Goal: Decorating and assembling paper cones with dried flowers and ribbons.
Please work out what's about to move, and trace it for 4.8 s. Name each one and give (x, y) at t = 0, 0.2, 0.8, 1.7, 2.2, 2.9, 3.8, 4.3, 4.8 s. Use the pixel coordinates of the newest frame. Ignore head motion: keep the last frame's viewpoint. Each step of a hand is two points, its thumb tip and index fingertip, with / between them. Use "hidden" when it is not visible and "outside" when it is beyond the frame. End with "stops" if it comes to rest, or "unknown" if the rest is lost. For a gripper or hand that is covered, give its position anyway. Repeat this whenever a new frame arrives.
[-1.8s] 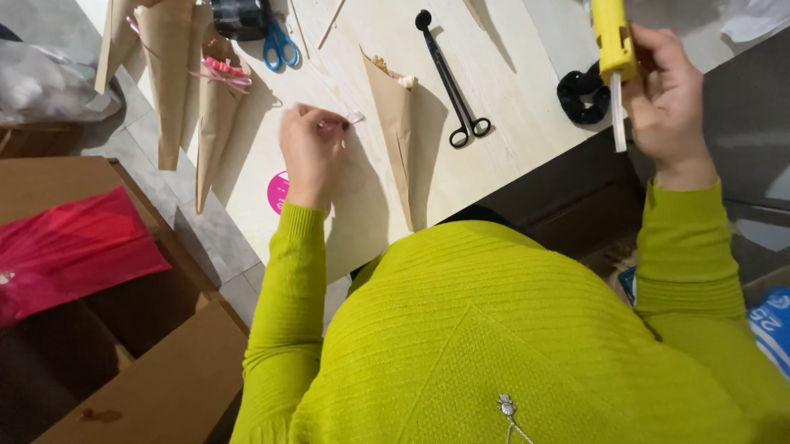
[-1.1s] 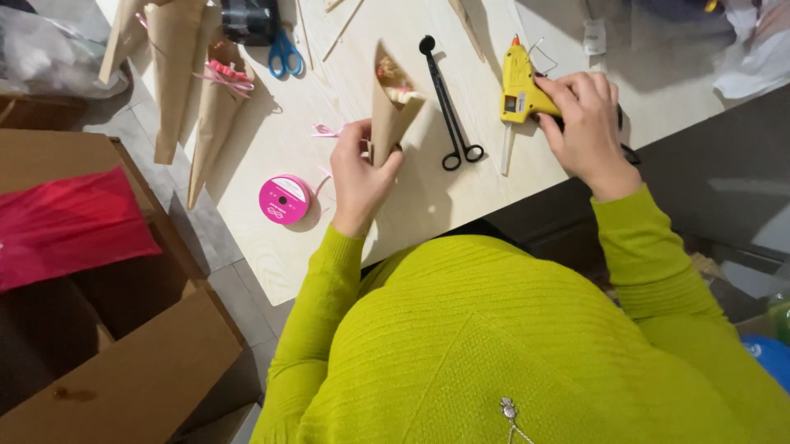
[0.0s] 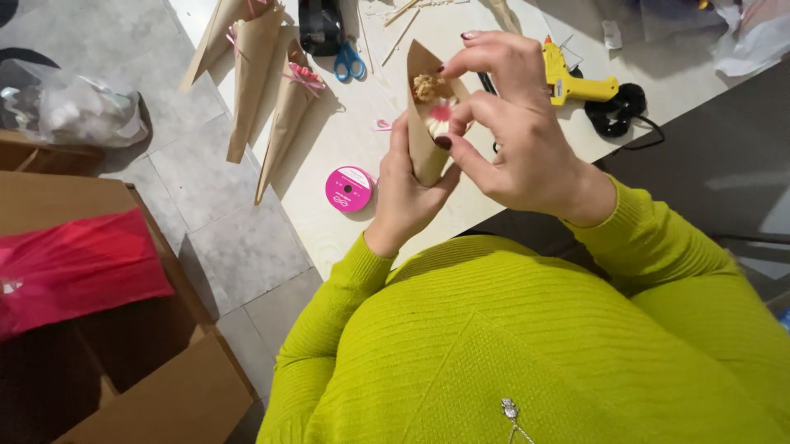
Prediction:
yellow hot glue gun: (563, 78) (563, 78) (563, 78) (563, 78) (563, 78) (563, 78) (563, 78) (554, 72) (727, 49)
paper cone with white daisy: (428, 142) (415, 132) (434, 135) (401, 122) (401, 114) (381, 120) (374, 123) (378, 125) (410, 122)
left hand: (461, 162)/(422, 101) (453, 149)/(402, 94) (466, 175)/(440, 119) (440, 139)/(426, 112) (437, 134)/(414, 104) (419, 123)/(402, 103) (413, 131)/(399, 120) (414, 139)/(402, 125) (443, 140)/(429, 129)
right hand: (449, 140)/(463, 136) (428, 133)/(452, 137) (413, 179)/(421, 41) (419, 150)/(448, 83) (387, 131)/(425, 45) (405, 108)/(414, 97) (530, 54)/(526, 42) (575, 91)/(574, 62) (714, 89)/(659, 77)

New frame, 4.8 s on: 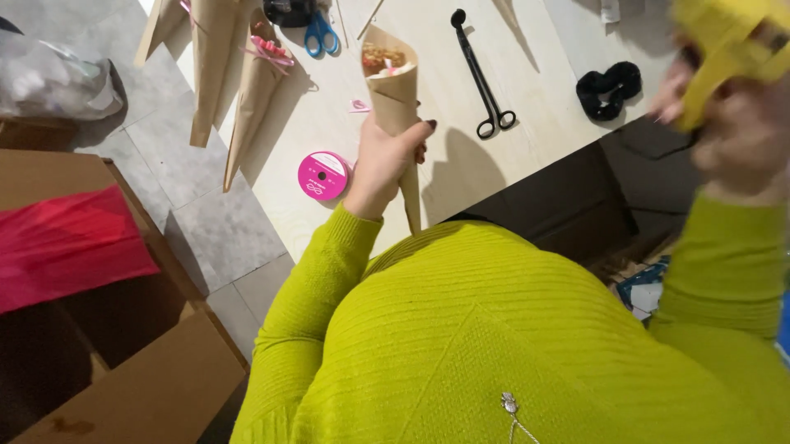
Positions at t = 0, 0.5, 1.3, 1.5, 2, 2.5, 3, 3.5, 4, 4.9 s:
yellow hot glue gun: (728, 37) (463, 115) (448, 130) (455, 136) (486, 103) (478, 93) (477, 94) (484, 92) (503, 90) (553, 36)
paper cone with white daisy: (395, 105) (406, 120) (405, 116) (405, 115) (418, 119) (419, 125) (420, 125) (418, 122) (413, 120) (267, 145)
left hand: (430, 125)/(414, 112) (438, 141)/(423, 114) (436, 139)/(415, 112) (436, 139)/(415, 111) (437, 152)/(424, 121) (433, 159)/(429, 130) (434, 161)/(426, 128) (431, 159)/(426, 129) (430, 155)/(425, 129) (312, 153)/(289, 128)
right hand: (713, 80)/(657, 65) (494, 132)/(462, 132) (467, 152)/(470, 121) (477, 155)/(472, 116) (520, 125)/(508, 96) (523, 113)/(506, 87) (512, 120)/(505, 92) (524, 116)/(510, 90) (522, 120)/(506, 79) (560, 60)/(561, 45)

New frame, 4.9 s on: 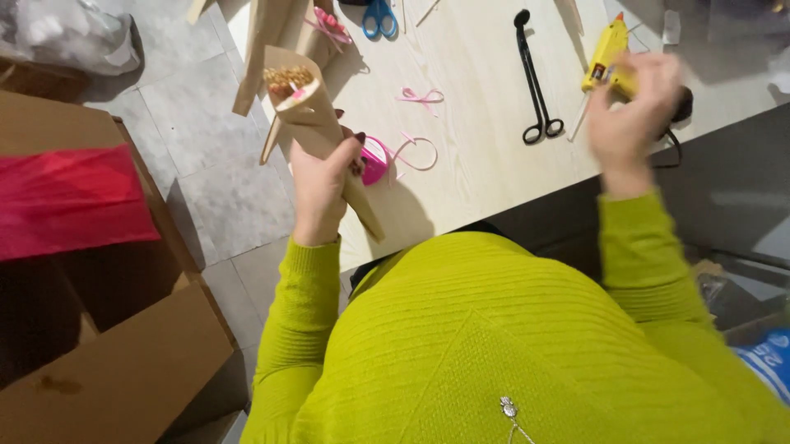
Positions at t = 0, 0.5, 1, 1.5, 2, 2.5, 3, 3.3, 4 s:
yellow hot glue gun: (610, 59) (592, 82) stops
paper cone with white daisy: (314, 128) (325, 133) (322, 137) (330, 131) (338, 135) (339, 136) (338, 134) (339, 136) (344, 138)
small pink ribbon bow: (421, 97) (415, 108) (413, 121) (347, 172) (297, 133) (304, 125) (318, 114) (311, 122) (320, 125)
left hand: (357, 143)/(337, 114) (366, 151)/(350, 125) (362, 155)/(346, 130) (366, 148)/(349, 124) (374, 150)/(357, 121) (376, 149)/(356, 121) (374, 149)/(357, 119) (374, 145)/(357, 119) (380, 149)/(358, 119)
right hand: (611, 84)/(615, 69) (443, 99)/(447, 98) (435, 108)/(442, 108) (396, 150)/(415, 143) (344, 109)/(362, 108) (353, 97)/(367, 97) (375, 108)/(355, 96) (357, 152)/(330, 131) (369, 144)/(345, 128)

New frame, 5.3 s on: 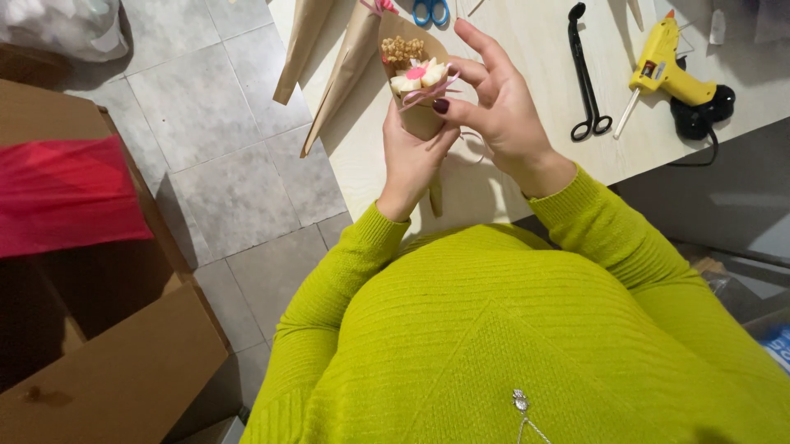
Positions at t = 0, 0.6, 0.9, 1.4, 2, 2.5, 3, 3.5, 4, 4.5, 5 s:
paper cone with white daisy: (420, 109) (420, 109) (419, 110) (401, 106) (406, 106) (299, 107) (408, 91) (414, 88) (403, 96) (387, 87) (369, 23)
small pink ribbon bow: (428, 94) (427, 97) (432, 97) (398, 96) (403, 93) (286, 92) (428, 73) (449, 74) (445, 67) (411, 43) outside
pink ribbon spool: hidden hidden hidden hidden hidden (402, 145) (447, 146) stops
left hand: (461, 121)/(431, 81) (459, 120)/(432, 80) (463, 119)/(432, 82) (439, 125)/(430, 98) (454, 119)/(434, 95) (333, 122)/(296, 75) (416, 123)/(406, 64) (408, 128)/(399, 63) (356, 179)/(336, 158) (333, 170)/(330, 162) (355, 152)/(325, 133)
right hand: (441, 110)/(457, 21) (448, 110)/(454, 29) (430, 113)/(454, 26) (440, 195)/(420, 147) (425, 174)/(435, 140) (401, 179)/(386, 138) (464, 52)/(453, 25) (449, 35)/(445, 44) (444, 29)/(443, 38) (450, 27)/(449, 39) (543, 105)/(537, 96)

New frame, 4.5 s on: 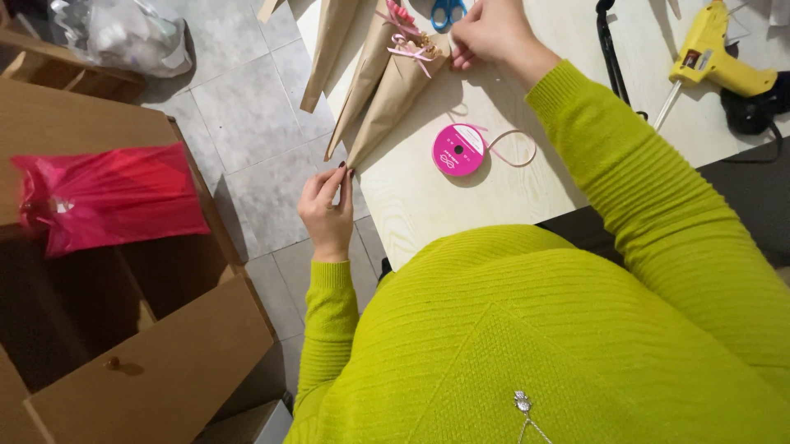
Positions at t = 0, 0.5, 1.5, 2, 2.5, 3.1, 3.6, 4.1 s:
paper cone with white daisy: (394, 94) (371, 37) stops
small pink ribbon bow: (411, 51) outside stops
left hand: (348, 173)/(344, 165) (367, 156)/(338, 139) (448, 122)/(414, 73) (432, 91)/(400, 56) (433, 79)/(407, 44) (455, 62)/(437, 26) outside outside
right hand: (455, 32)/(455, 44) (546, 98)/(539, 91) unknown

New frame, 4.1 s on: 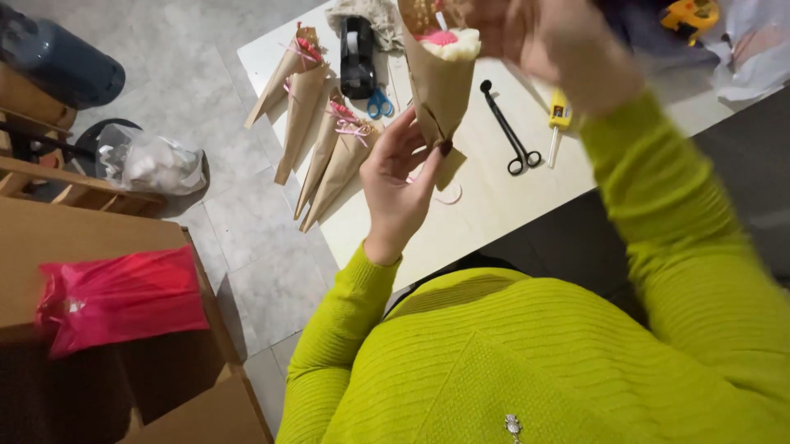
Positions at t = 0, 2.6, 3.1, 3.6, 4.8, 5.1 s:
crumpled paper cone with cream flower: (441, 84) (371, 89) (371, 89) (371, 89) hidden hidden
paper cone with pink daisy: hidden hidden hidden (261, 247) (313, 263) (332, 249)
left hand: (442, 149)/(418, 103) (365, 93)/(352, 87) (415, 79)/(353, 1) (377, 218)/(357, 183) (374, 256)/(339, 224) (380, 256)/(344, 222)

